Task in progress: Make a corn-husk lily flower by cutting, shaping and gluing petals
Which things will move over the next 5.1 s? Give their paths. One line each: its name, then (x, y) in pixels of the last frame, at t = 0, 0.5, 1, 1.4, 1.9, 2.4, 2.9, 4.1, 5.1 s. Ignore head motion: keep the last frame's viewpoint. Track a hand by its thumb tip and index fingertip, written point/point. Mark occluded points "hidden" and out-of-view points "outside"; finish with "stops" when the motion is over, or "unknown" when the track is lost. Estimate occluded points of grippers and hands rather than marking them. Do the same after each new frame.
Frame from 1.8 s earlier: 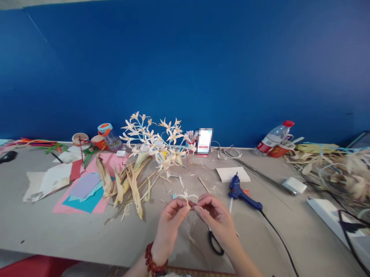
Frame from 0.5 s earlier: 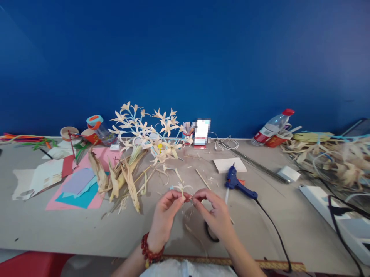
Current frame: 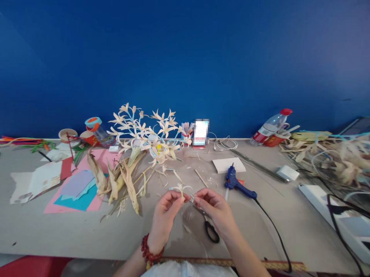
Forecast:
corn-husk lily flower: (181, 189) (181, 190) (183, 191) (182, 191) (182, 190) (183, 191) (186, 196) stops
left hand: (183, 197)/(184, 200) (183, 197)/(183, 200) (184, 199)/(184, 201) (185, 199)/(183, 202) (185, 199)/(184, 202) (185, 198)/(184, 202) (188, 201)/(187, 206) (191, 202)/(189, 208) (188, 202)/(185, 206)

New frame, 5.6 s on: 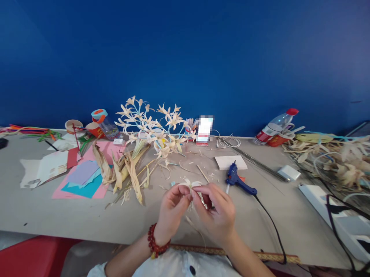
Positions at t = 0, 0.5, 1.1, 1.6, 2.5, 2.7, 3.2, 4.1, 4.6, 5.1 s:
corn-husk lily flower: (191, 185) (191, 185) (190, 187) (191, 191) (192, 194) (193, 194) (192, 194) (177, 191) (149, 188) (140, 188)
left hand: (192, 194)/(189, 197) (191, 193)/(190, 196) (189, 194)/(189, 198) (188, 196)/(189, 203) (187, 200)/(190, 204) (187, 201)/(191, 204) (188, 201)/(190, 203) (177, 197)/(179, 197) (152, 191)/(151, 190) (145, 190)/(145, 190)
right hand: (196, 192)/(193, 192) (195, 192)/(194, 192) (195, 195)/(195, 196) (197, 199)/(195, 199) (199, 201)/(199, 204) (197, 202)/(195, 202) (200, 204)/(199, 204) (223, 197)/(227, 201) (217, 189)/(219, 196) (197, 189)/(194, 188)

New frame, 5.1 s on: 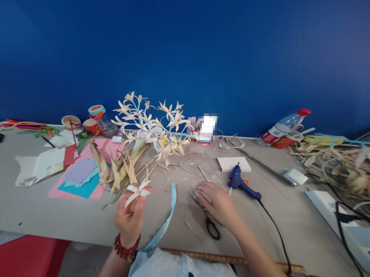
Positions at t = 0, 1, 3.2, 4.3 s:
corn-husk lily flower: (138, 192) (138, 196) (181, 181) (195, 195)
left hand: (143, 195)/(143, 194) (142, 197)/(145, 198) (183, 189)/(180, 193) (191, 199)/(193, 201)
right hand: (199, 193)/(196, 191) (172, 185)/(167, 177) unknown

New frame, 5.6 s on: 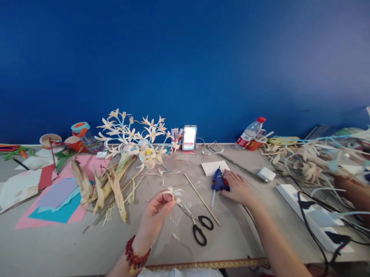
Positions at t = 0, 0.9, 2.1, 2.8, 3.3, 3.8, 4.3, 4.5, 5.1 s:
corn-husk lily flower: (173, 193) (174, 187) (172, 190) (172, 190) (172, 190) (165, 187) (163, 189) (165, 192) (172, 194)
blue hot glue gun: (220, 183) hidden (202, 224) (201, 223) (200, 224) (212, 198) (218, 185) stops
small corn-husk petal: (178, 201) hidden hidden hidden hidden (170, 195) (171, 200) (174, 202) (180, 206)
left hand: (174, 201)/(171, 204) (174, 194)/(172, 199) (170, 197)/(170, 202) (170, 197)/(170, 202) (170, 197)/(170, 202) (168, 195)/(164, 200) (167, 198)/(163, 203) (168, 200)/(164, 206) (173, 202)/(170, 207)

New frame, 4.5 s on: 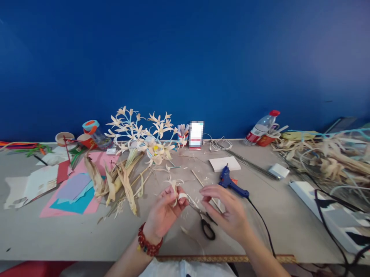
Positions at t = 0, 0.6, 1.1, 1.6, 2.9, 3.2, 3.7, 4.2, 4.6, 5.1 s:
corn-husk lily flower: (174, 186) (181, 188) (182, 190) (180, 187) (183, 190) (184, 190) (183, 190) (183, 191) (183, 191) (187, 198)
left hand: (177, 194)/(173, 200) (182, 196)/(179, 201) (184, 197)/(181, 201) (182, 195)/(180, 200) (186, 197)/(185, 203) (186, 197)/(184, 203) (186, 197)/(184, 203) (186, 198)/(184, 204) (186, 198)/(183, 204) (183, 200)/(186, 206)
right hand: (206, 200)/(203, 196) (195, 196)/(191, 197) (194, 197)/(191, 199) (198, 197)/(195, 199) (193, 193)/(188, 194) (194, 194)/(189, 190) (195, 193)/(188, 195) (194, 194)/(188, 194) (193, 194)/(188, 193) (195, 201)/(196, 188)

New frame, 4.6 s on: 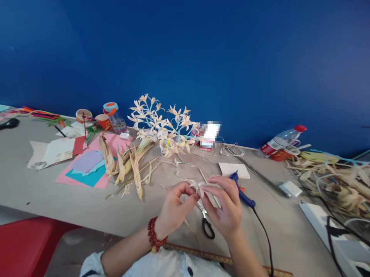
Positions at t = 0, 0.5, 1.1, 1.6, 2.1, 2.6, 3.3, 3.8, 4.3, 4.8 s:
corn-husk lily flower: (197, 186) (200, 194) (202, 197) (202, 195) (197, 187) (202, 197) (205, 204) (199, 188) stops
left hand: (197, 194)/(194, 199) (197, 195)/(199, 202) (198, 198)/(200, 203) (196, 198)/(199, 203) (199, 194)/(196, 197) (200, 201)/(201, 204) (201, 203)/(202, 211) (200, 196)/(195, 200) stops
right hand: (207, 191)/(203, 189) (207, 198)/(211, 186) (204, 202)/(204, 194) (205, 200)/(206, 190) (203, 194)/(204, 190) (207, 202)/(205, 198) (209, 210)/(206, 204) (206, 196)/(207, 194) stops

